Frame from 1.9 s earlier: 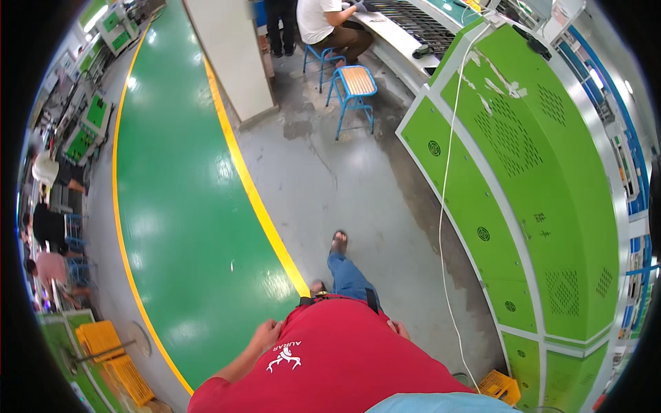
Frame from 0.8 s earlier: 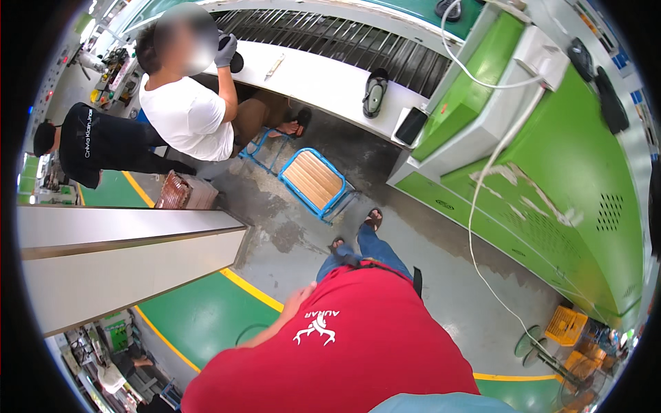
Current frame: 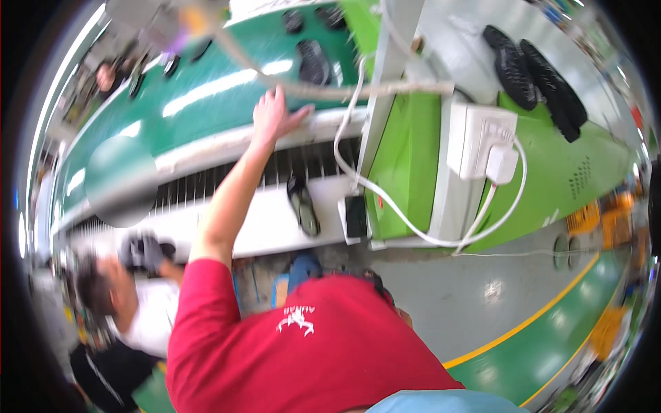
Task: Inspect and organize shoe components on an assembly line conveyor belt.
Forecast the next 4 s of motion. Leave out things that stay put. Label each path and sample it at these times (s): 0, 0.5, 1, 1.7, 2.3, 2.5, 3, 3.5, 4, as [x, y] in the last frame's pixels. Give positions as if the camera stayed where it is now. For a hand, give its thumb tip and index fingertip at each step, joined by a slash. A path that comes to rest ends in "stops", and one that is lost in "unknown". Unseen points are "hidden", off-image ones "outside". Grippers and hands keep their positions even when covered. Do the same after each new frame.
black rubber sole: [313, 62] [313, 62] [271, 52] [257, 189] [276, 194] [271, 193] [267, 222] [274, 214] [275, 209]
glossy black shoe upper on green last: [303, 205] [303, 205] [303, 205] [300, 204] [300, 207] [299, 209] [283, 227] [283, 227] [301, 209]
left hand: [310, 110]/[283, 88] [317, 94]/[293, 72] [250, 58]/[246, 56] [249, 178]/[242, 170] [267, 180]/[268, 177] [265, 178]/[264, 173] [262, 201]/[256, 189] [266, 185]/[266, 179] [266, 185]/[263, 170]
right hand: [394, 307]/[390, 314] [357, 304]/[360, 313] [321, 275]/[326, 266] [306, 208]/[307, 191] [307, 211]/[309, 193] [304, 212]/[308, 195] [271, 206]/[281, 190] [284, 194]/[292, 181] [305, 209]/[315, 189]

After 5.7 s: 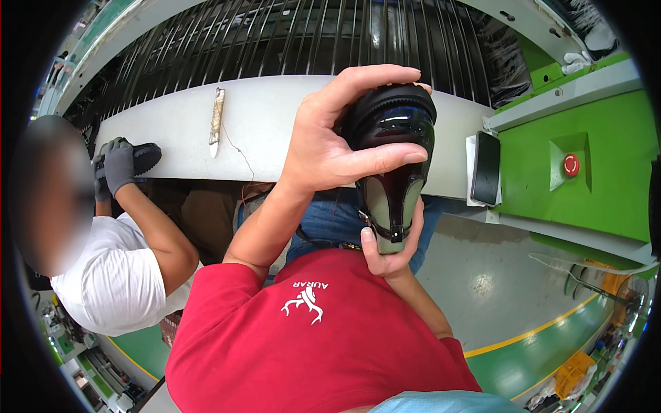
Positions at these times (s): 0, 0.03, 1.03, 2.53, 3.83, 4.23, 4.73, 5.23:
black rubber sole: [384, 100] [385, 99] [385, 101] [411, 112] [394, 148] [385, 149] [391, 127] [357, 142]
glossy black shoe upper on green last: [393, 170] [393, 170] [390, 176] [432, 171] [428, 154] [420, 153] [369, 171] [344, 202]
left hand: [419, 158]/[413, 72] [420, 158]/[413, 71] [416, 157]/[409, 74] [413, 166]/[407, 93] [392, 139]/[391, 122] [375, 105]/[381, 94] [331, 114]/[340, 97] [294, 136]/[329, 130]
right hand: [368, 232]/[414, 188] [368, 232]/[414, 188] [368, 232]/[412, 188] [404, 228]/[428, 185] [424, 207]/[432, 176] [427, 215]/[434, 175] [380, 223]/[411, 172] [359, 169]/[367, 132]

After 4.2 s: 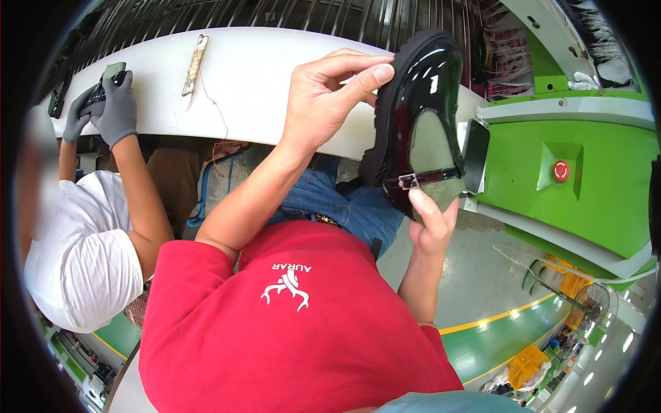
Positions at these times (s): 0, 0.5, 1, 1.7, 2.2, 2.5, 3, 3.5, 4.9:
black rubber sole: [383, 119] [397, 96] [358, 106] [414, 149] [420, 86] [373, 52] [360, 58] [387, 120] [460, 106]
glossy black shoe upper on green last: [426, 129] [368, 139] [334, 171] [375, 174] [383, 126] [405, 134] [400, 129] [443, 113] [411, 93]
left hand: [386, 70]/[393, 60] [337, 70]/[345, 56] [289, 88]/[324, 89] [384, 121]/[374, 79] [397, 69]/[364, 42] [444, 88]/[426, 7] [420, 68]/[409, 11] [386, 148]/[376, 66] [400, 126]/[380, 57]
right hand: [416, 195]/[426, 155] [364, 197]/[411, 147] [359, 135]/[374, 96] [416, 101]/[411, 100] [347, 194]/[412, 170] [369, 208]/[433, 179] [378, 197]/[434, 165] [481, 144]/[508, 100] [490, 62]/[445, 38]

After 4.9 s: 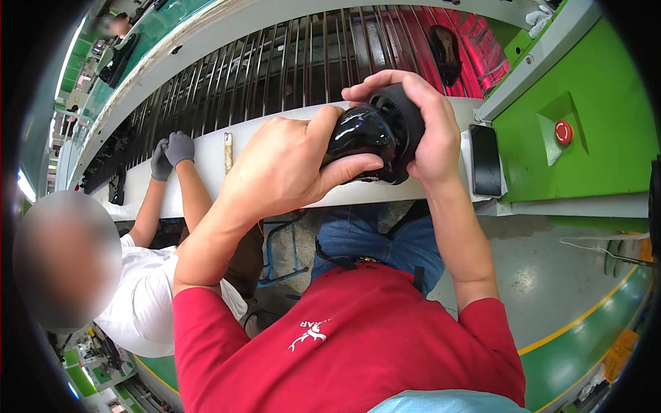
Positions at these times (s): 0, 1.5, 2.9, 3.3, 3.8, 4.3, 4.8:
black rubber sole: [409, 129] [404, 227] [354, 190] [394, 193] [398, 194] [411, 180] [384, 202]
glossy black shoe upper on green last: [362, 139] [365, 230] [348, 170] [378, 178] [384, 177] [412, 122] [392, 175]
left hand: [366, 168]/[335, 121] [365, 268]/[364, 198] [343, 206]/[324, 161] [378, 203]/[383, 155] [384, 181]/[386, 152] [417, 240]/[395, 154] [359, 210]/[345, 175]
right hand: [410, 77]/[367, 81] [422, 167]/[357, 160] [378, 191]/[373, 142] [385, 199]/[388, 147] [392, 205]/[403, 166] [410, 243]/[438, 166] [413, 202]/[444, 156]

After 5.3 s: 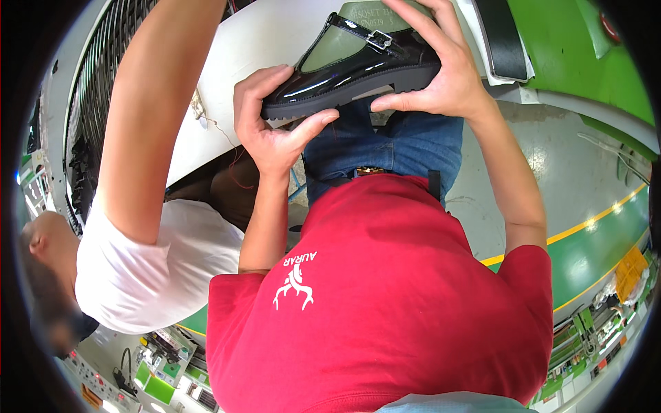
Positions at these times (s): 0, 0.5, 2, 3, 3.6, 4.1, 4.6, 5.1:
black rubber sole: [351, 93] [365, 100] [393, 98] [357, 74] outside hidden hidden hidden
glossy black shoe upper on green last: [353, 57] [368, 56] [391, 60] [382, 54] outside hidden hidden hidden
left hand: [334, 109]/[287, 71] [343, 112]/[294, 77] [210, 121]/[257, 59] [306, 12]/[298, 4] unknown
right hand: [383, 106]/outside [386, 78]/[395, 5] [441, 29]/[431, 15] [402, 112]/[417, 52] [522, 14]/outside unknown

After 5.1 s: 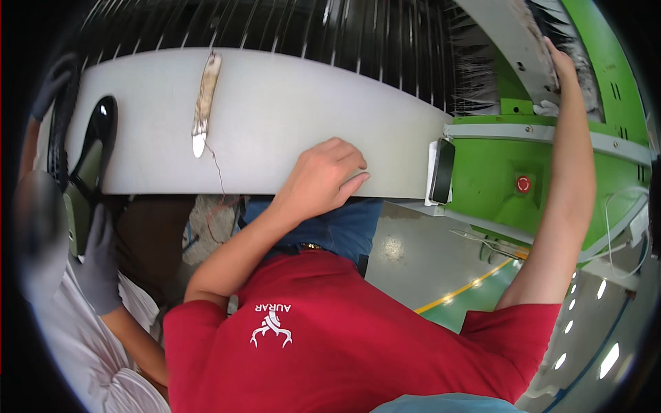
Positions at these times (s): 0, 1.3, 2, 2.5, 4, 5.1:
black rubber sole: hidden [423, 83] [366, 123] [420, 143] [354, 125] [341, 122]
left hand: [360, 174]/[357, 167] [421, 87]/[421, 52] [368, 115]/[360, 105] [449, 102]/[446, 81] [371, 76]/[358, 75] [371, 67]/[366, 62]
right hand: [535, 34]/[532, 55] [419, 87]/[449, 54] [379, 126]/[381, 114] [460, 109]/[455, 92] [476, 50]/[488, 51] [425, 38]/[425, 38]

